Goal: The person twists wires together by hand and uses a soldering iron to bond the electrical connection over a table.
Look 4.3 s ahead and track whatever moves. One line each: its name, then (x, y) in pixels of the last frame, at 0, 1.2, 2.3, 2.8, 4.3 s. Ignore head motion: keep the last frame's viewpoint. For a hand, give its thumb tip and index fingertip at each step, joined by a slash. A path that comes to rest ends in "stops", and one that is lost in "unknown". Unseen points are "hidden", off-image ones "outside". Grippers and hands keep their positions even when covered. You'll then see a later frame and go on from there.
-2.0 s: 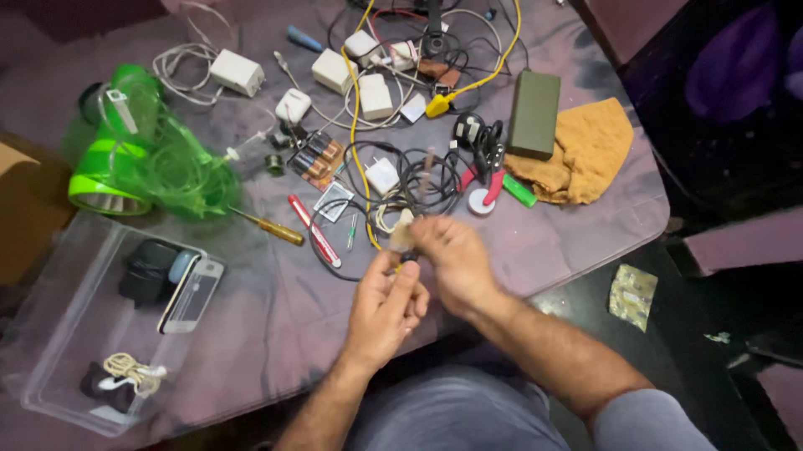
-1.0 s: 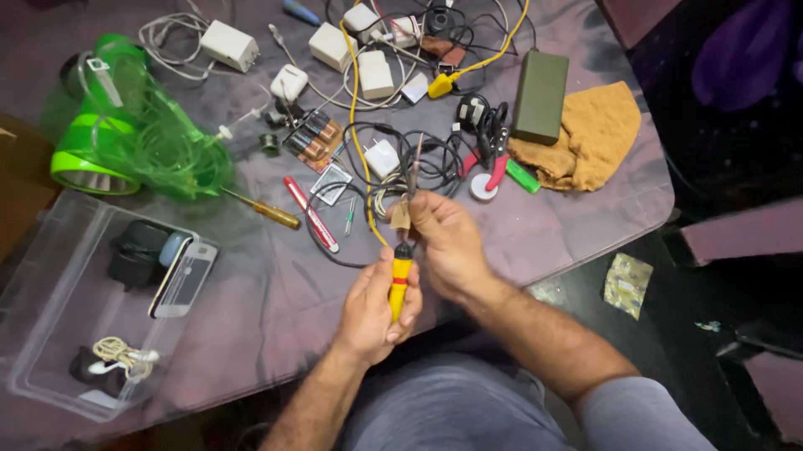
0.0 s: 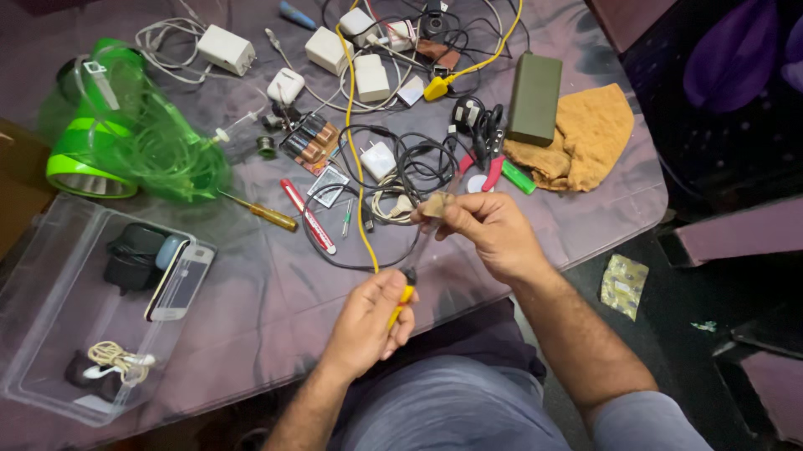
yellow-handled soldering iron: (409, 276) (392, 263) (404, 260) (398, 251) (383, 237)
small piece of sandpaper: (433, 205) (430, 211) (453, 201) (444, 195) (449, 167)
left hand: (396, 275)/(411, 301) (404, 271)/(382, 265) (417, 271)/(411, 270) (410, 261)/(388, 257) (394, 251)/(366, 254)
right hand: (446, 211)/(426, 214) (445, 206)/(428, 216) (461, 199)/(437, 205) (453, 191)/(434, 199) (455, 167)/(439, 178)

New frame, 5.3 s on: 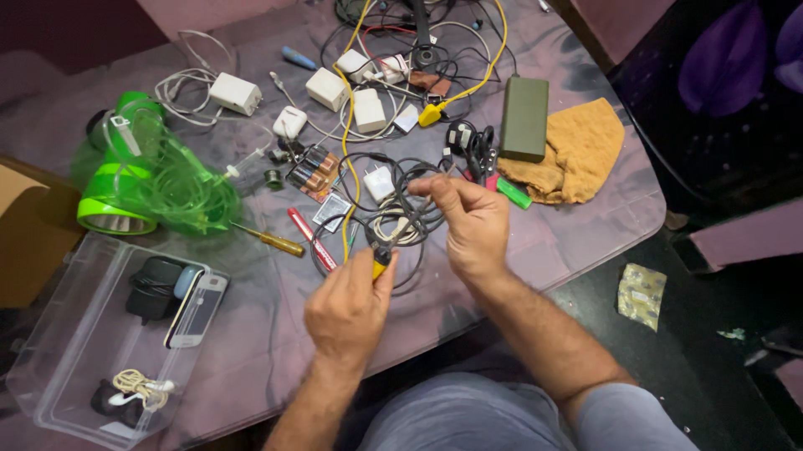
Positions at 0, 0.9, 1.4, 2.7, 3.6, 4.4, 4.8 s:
yellow-handled soldering iron: (381, 256) (396, 241) (332, 280) (342, 263) (349, 253) (327, 254) (347, 248)
small piece of sandpaper: (435, 187) (426, 197) hidden (240, 263) (242, 262) (233, 246) (241, 252)
left hand: (393, 259)/(372, 262) (416, 243)/(411, 223) (280, 210)/(309, 195) (252, 271)/(272, 258) (257, 280)/(270, 260) (240, 256)/(255, 241) (249, 254)/(260, 237)
right hand: (438, 185)/(422, 190) (434, 195)/(410, 198) (335, 324)/(335, 257) (350, 258)/(356, 251) (352, 241)/(361, 250) (344, 272)/(352, 235) (360, 261)/(369, 234)

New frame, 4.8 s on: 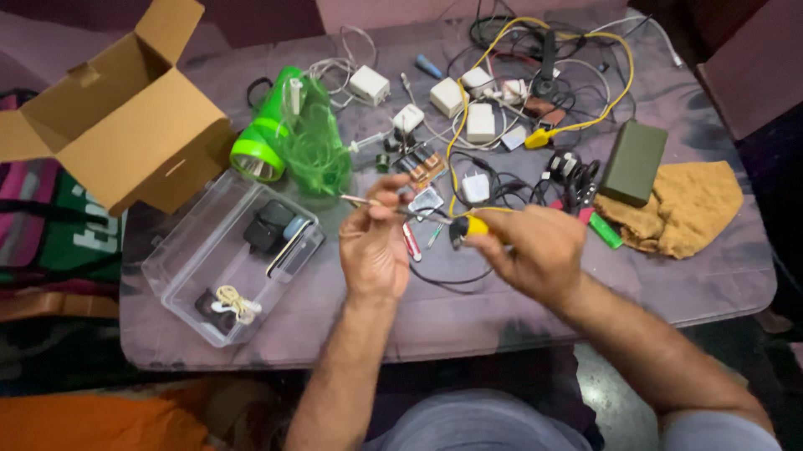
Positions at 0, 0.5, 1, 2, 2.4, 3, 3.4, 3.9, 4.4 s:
yellow-handled soldering iron: (460, 225) (462, 234) (464, 227) (467, 238) (468, 244) (477, 250) (486, 236) (474, 247) (474, 235)
small piece of sandpaper: (375, 204) (387, 207) (385, 198) (393, 210) (397, 210) (376, 209) (390, 220) stops
left hand: (382, 207)/(391, 197) (391, 214)/(405, 206) (388, 205)/(402, 196) (404, 218)/(410, 206) (400, 216)/(415, 206) (387, 218)/(397, 206) (396, 223)/(408, 211) (391, 226)/(391, 219) (391, 225)/(392, 218)
right hand: (470, 239)/(483, 218) (478, 229)/(477, 252) (480, 235)/(478, 234) (489, 233)/(489, 252) (491, 230)/(492, 271) (481, 262)/(474, 254) (489, 250)/(500, 225) (483, 268)/(493, 241) (476, 245)/(484, 226)

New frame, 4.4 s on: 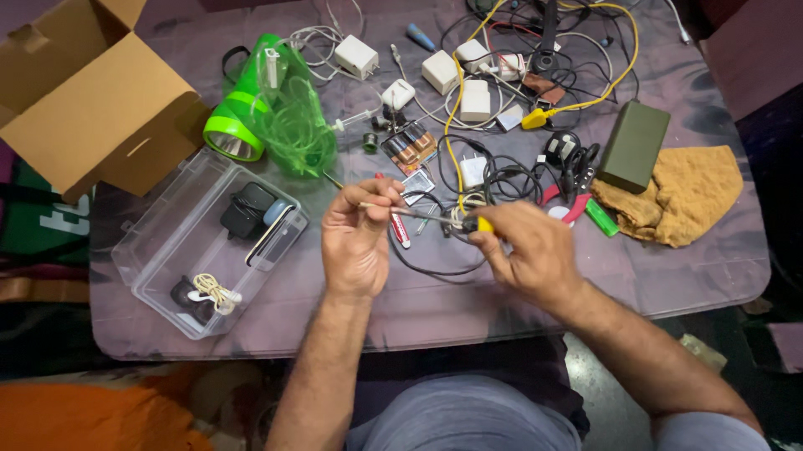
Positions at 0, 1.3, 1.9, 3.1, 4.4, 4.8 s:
yellow-handled soldering iron: (469, 223) (480, 201) (467, 193) (457, 192) (505, 273) (504, 279)
small piece of sandpaper: (373, 208) (467, 219) (453, 203) (448, 215) (639, 246) (582, 269)
left hand: (380, 213)/(382, 205) (460, 223)/(464, 209) (447, 210)/(440, 211) (438, 220)/(433, 220) (481, 292)/(467, 286) (487, 300)/(483, 278)
right hand: (471, 234)/(480, 213) (484, 217)/(479, 187) (464, 216)/(464, 194) (465, 210)/(460, 200) (640, 246)/(654, 245) (589, 275)/(589, 258)

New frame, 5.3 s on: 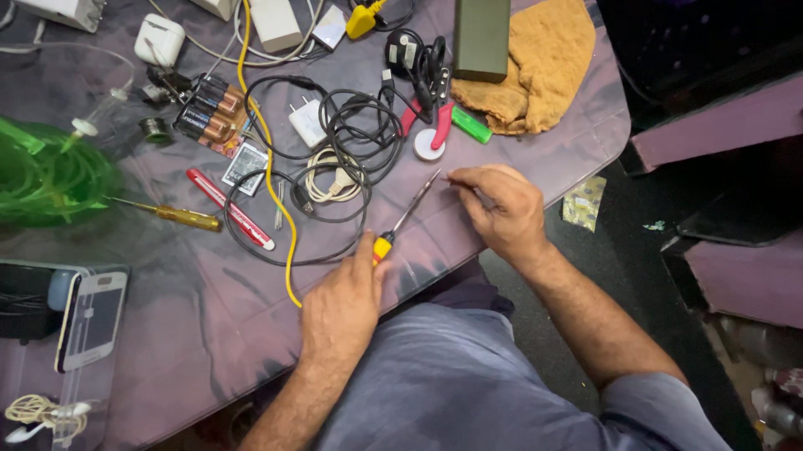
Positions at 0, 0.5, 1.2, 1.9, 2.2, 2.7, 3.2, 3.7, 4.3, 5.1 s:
small piece of sandpaper: (448, 179) (417, 194) (422, 196) (417, 188) (421, 182) (414, 199) (418, 189) (424, 172) (413, 190) (411, 190)
left hand: (388, 268)/(367, 235) (383, 267)/(372, 233) (383, 267)/(372, 233) (384, 265)/(376, 231) (383, 264)/(372, 233) (382, 262)/(374, 230) (388, 273)/(381, 235) (374, 276)/(382, 237) (386, 266)/(375, 231) (379, 259)/(358, 259)
right hand: (460, 190)/(454, 175) (437, 220)/(415, 197) (431, 197)/(430, 184) (421, 205)/(420, 189) (425, 198)/(424, 182) (429, 204)/(424, 189) (429, 206)/(424, 192) (428, 195)/(422, 178) (422, 205)/(415, 186) (422, 201)/(414, 187)

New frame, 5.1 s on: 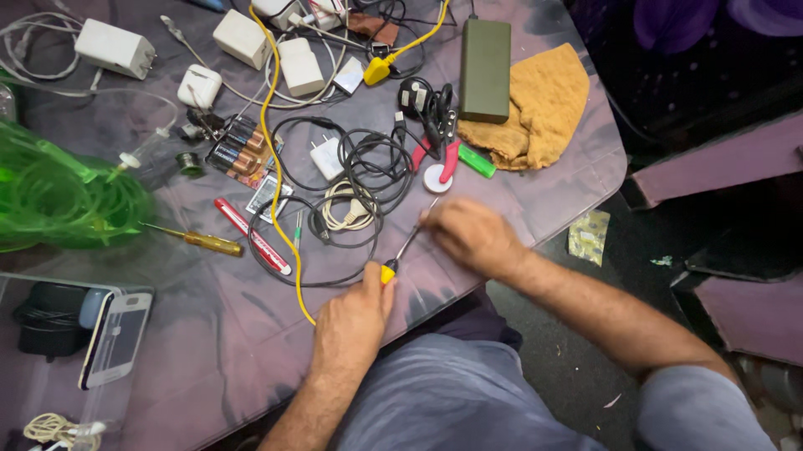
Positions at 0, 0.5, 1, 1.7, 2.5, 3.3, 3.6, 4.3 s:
yellow-handled soldering iron: (391, 266) (386, 263) (389, 266) (385, 271) (381, 273) (378, 274) (379, 277) (385, 280)
small piece of sandpaper: (424, 218) (420, 220) (417, 229) (419, 224) (417, 224) (424, 207) (442, 195) (447, 205)
left hand: (394, 283)/(374, 282) (389, 271)/(368, 283) (393, 276)/(369, 284) (393, 286)/(371, 281) (377, 274)/(366, 289) (383, 281)/(361, 287) (386, 284)/(360, 288) (392, 292)/(367, 293)
right hand: (434, 229)/(427, 215) (432, 228)/(427, 214) (433, 239)/(423, 222) (430, 233)/(425, 220) (428, 238)/(419, 224) (433, 221)/(431, 212) (448, 196)/(443, 176) (454, 209)/(447, 186)

